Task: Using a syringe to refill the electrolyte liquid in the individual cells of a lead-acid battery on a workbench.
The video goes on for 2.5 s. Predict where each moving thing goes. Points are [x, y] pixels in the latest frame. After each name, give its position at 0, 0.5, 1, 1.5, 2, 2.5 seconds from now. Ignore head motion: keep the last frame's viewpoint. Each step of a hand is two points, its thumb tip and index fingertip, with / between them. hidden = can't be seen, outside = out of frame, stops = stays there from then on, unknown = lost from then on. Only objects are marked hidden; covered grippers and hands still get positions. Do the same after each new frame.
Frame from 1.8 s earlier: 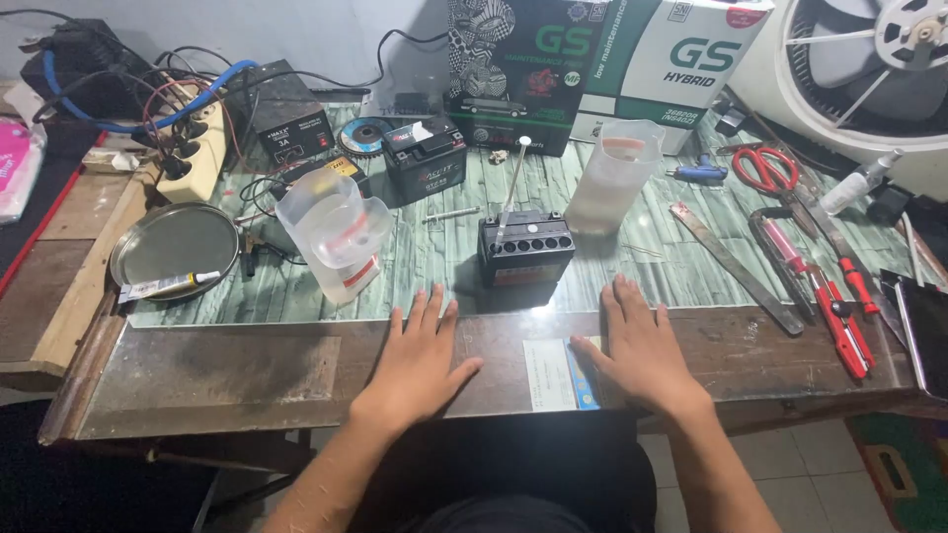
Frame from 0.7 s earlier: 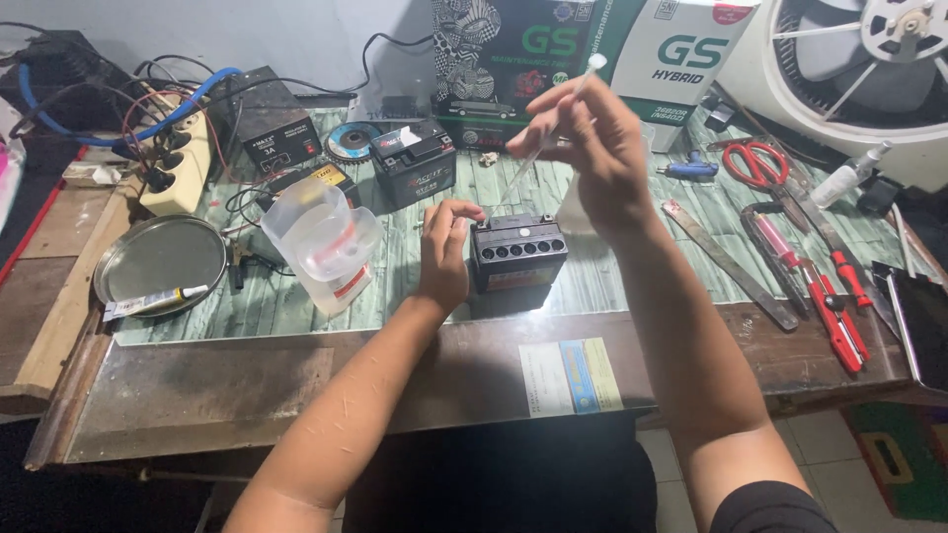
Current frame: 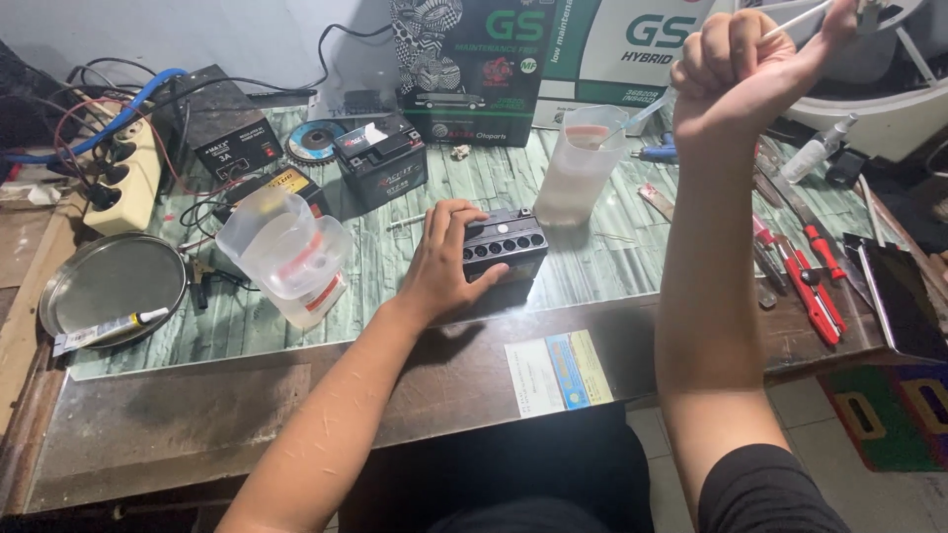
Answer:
thin clear syringe with white plunger: [718, 68] [679, 80] [662, 93] [699, 72] [515, 181] [504, 196]
right hand: [850, 12]/[748, 79] [780, 25]/[707, 45] [705, 42]/[726, 24] [776, 18]/outside [527, 112]/[529, 140] [513, 127]/[522, 149]

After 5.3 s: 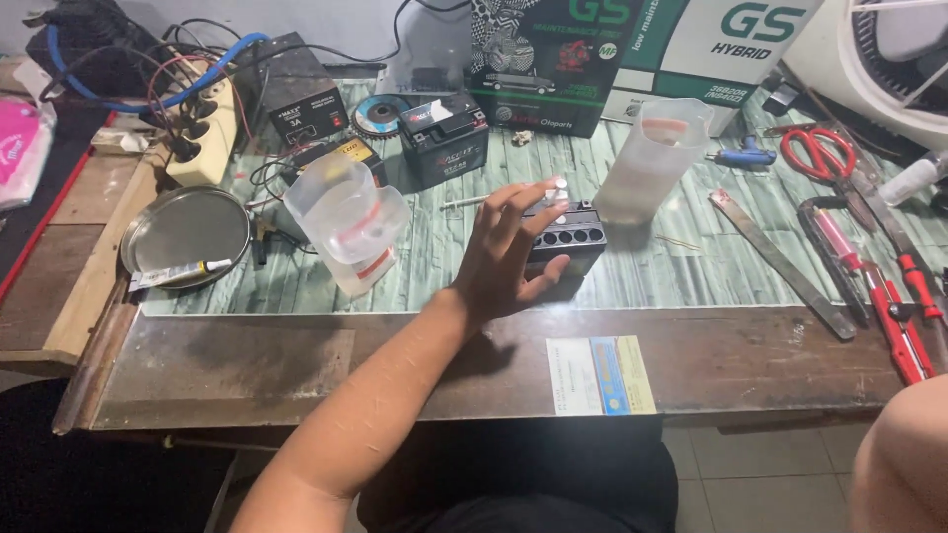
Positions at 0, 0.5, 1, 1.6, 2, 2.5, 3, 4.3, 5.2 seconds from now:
thin clear syringe with white plunger: [547, 206] [547, 206] [547, 206] [547, 212] [547, 215] [548, 220] hidden [556, 180] [752, 77]
left hand: [569, 257]/[567, 209] [563, 256]/[549, 209] [549, 239]/[562, 188] [553, 249]/[553, 208] [543, 248]/[549, 205] [532, 267]/[554, 201] [531, 264]/[550, 204] [534, 255]/[519, 183] [507, 231]/[508, 195]

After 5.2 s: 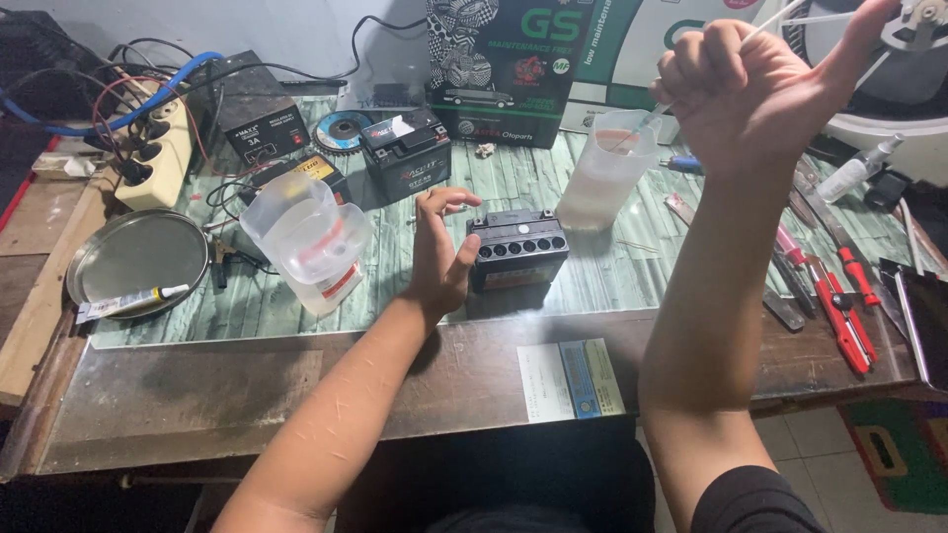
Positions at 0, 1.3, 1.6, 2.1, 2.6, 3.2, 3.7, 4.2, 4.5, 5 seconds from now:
thin clear syringe with white plunger: [689, 86] [692, 96] [678, 102] [587, 171] [590, 190] [579, 203] [545, 214] [560, 192] hidden hidden
left hand: [472, 238]/[471, 203] [481, 239]/[476, 207] [485, 240]/[477, 207] [526, 278]/[490, 195] [525, 280]/[494, 185] [518, 278]/[494, 191] [508, 258]/[489, 191] [578, 185]/[535, 191] [572, 191]/[553, 207] [573, 186]/[552, 201]
right hand: [880, 20]/[743, 91] [786, 29]/[739, 47] [720, 56]/[725, 46] [609, 135]/[585, 130] [628, 169]/[601, 158] [604, 175]/[581, 165] [554, 206]/[526, 198] [561, 193]/[533, 183] [582, 196]/[570, 230] [568, 210]/[559, 211]

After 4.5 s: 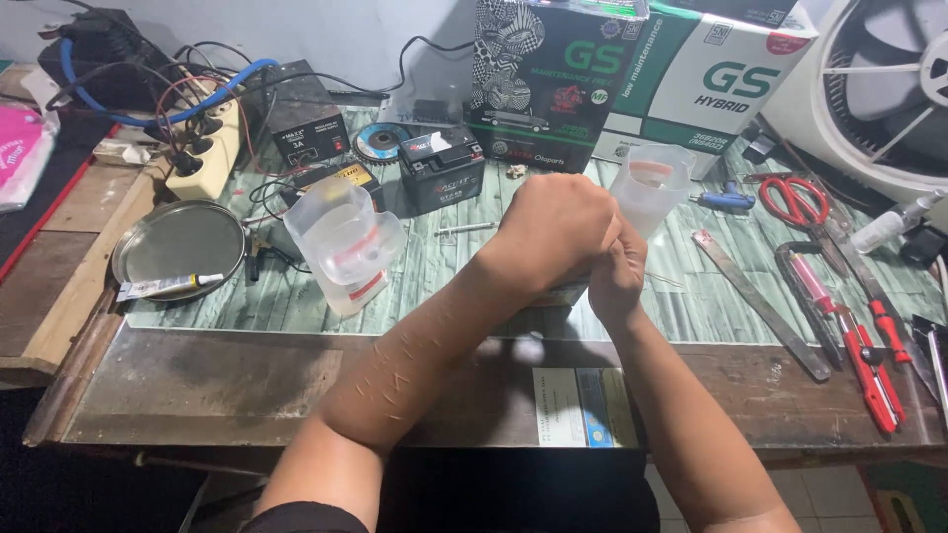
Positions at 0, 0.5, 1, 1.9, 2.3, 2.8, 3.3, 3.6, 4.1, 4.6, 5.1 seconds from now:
thin clear syringe with white plunger: hidden hidden hidden hidden hidden hidden hidden [721, 157] [774, 115] [776, 119] [731, 136]
left hand: [598, 217]/[578, 230] [599, 212]/[578, 225] [596, 209]/[586, 221] [620, 199]/[602, 204] [639, 182]/[610, 192] [650, 180]/[610, 187] [642, 171]/[652, 153] [628, 169]/[665, 73] [607, 166]/[614, 87] [600, 163]/[602, 84] [579, 161]/[594, 106]
right hand: [608, 222]/[593, 254] [594, 235]/[584, 235] [602, 244]/[584, 257] [603, 248]/[592, 250] [603, 247]/[589, 238] [597, 243]/[582, 221] [608, 220]/[593, 198] [706, 171]/[702, 143] [947, 60]/[822, 118] [946, 88]/[817, 122] [793, 94]/[780, 103]

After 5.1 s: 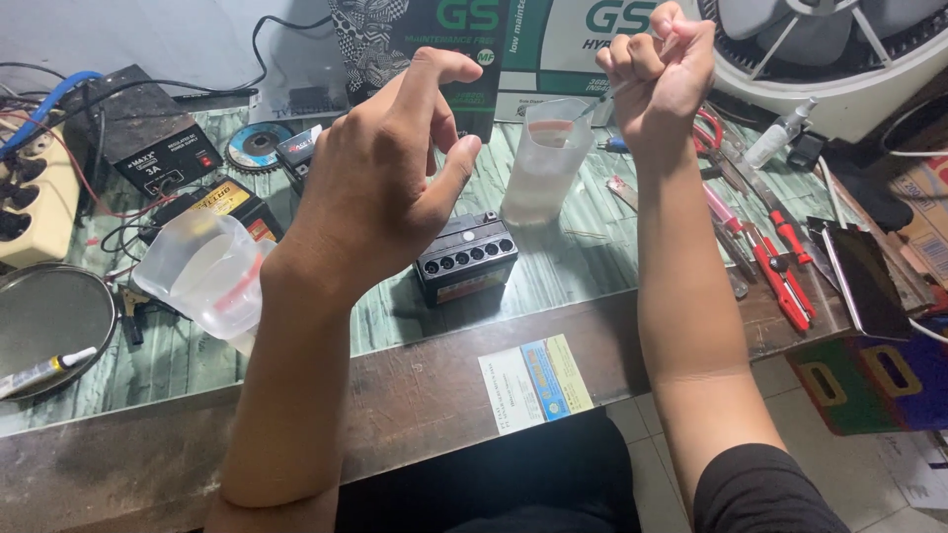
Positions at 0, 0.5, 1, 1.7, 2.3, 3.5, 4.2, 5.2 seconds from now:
thin clear syringe with white plunger: [625, 83] [668, 89] [633, 149] [561, 252] [533, 262] [489, 259] [495, 231] [485, 241]
small black battery with six open cells: [467, 261] [473, 260] [467, 268] [458, 263] [457, 262] [450, 255] [448, 250] [447, 248]
left hand: [470, 146]/[471, 81] [513, 290]/[428, 195] [468, 276]/[437, 238] [465, 277]/[432, 231] [464, 277]/[429, 231] [466, 283]/[425, 227] stops
right hand: [676, 30]/[665, 41] [721, 78]/[722, 43] [671, 117]/[633, 92] [590, 242]/[559, 211] [542, 285]/[518, 254] [497, 259]/[495, 258] [509, 225]/[497, 221] [484, 244]/[482, 231]

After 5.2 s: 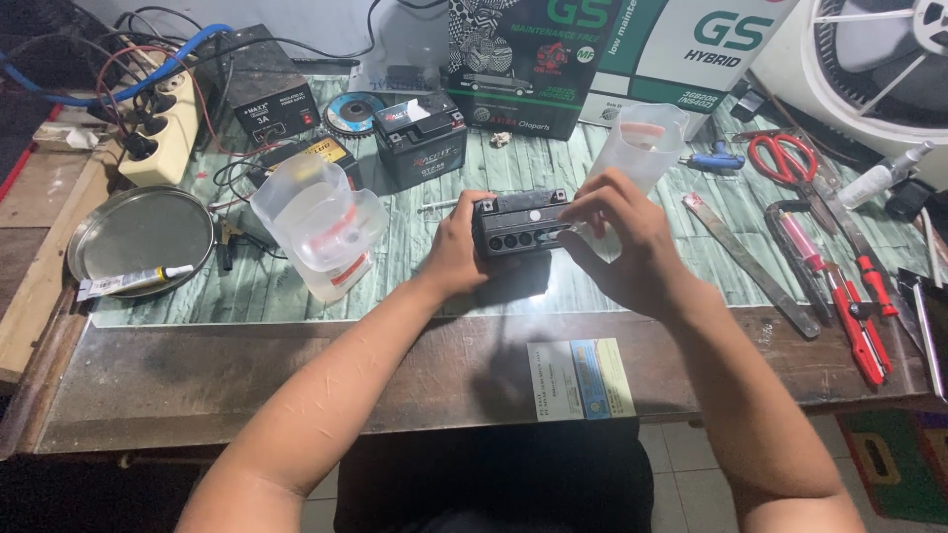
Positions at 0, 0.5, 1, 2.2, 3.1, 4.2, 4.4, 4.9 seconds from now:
thin clear syringe with white plunger: [563, 228] [563, 231] [552, 242] [567, 245] [566, 245] [573, 239] [572, 238] [586, 242]
right hand: [561, 231]/[563, 217] [615, 229]/[611, 223] [600, 239]/[608, 245] [628, 250]/[631, 255] [644, 244]/[644, 260] [628, 242]/[653, 254] [608, 235]/[651, 244] [584, 239]/[586, 237]

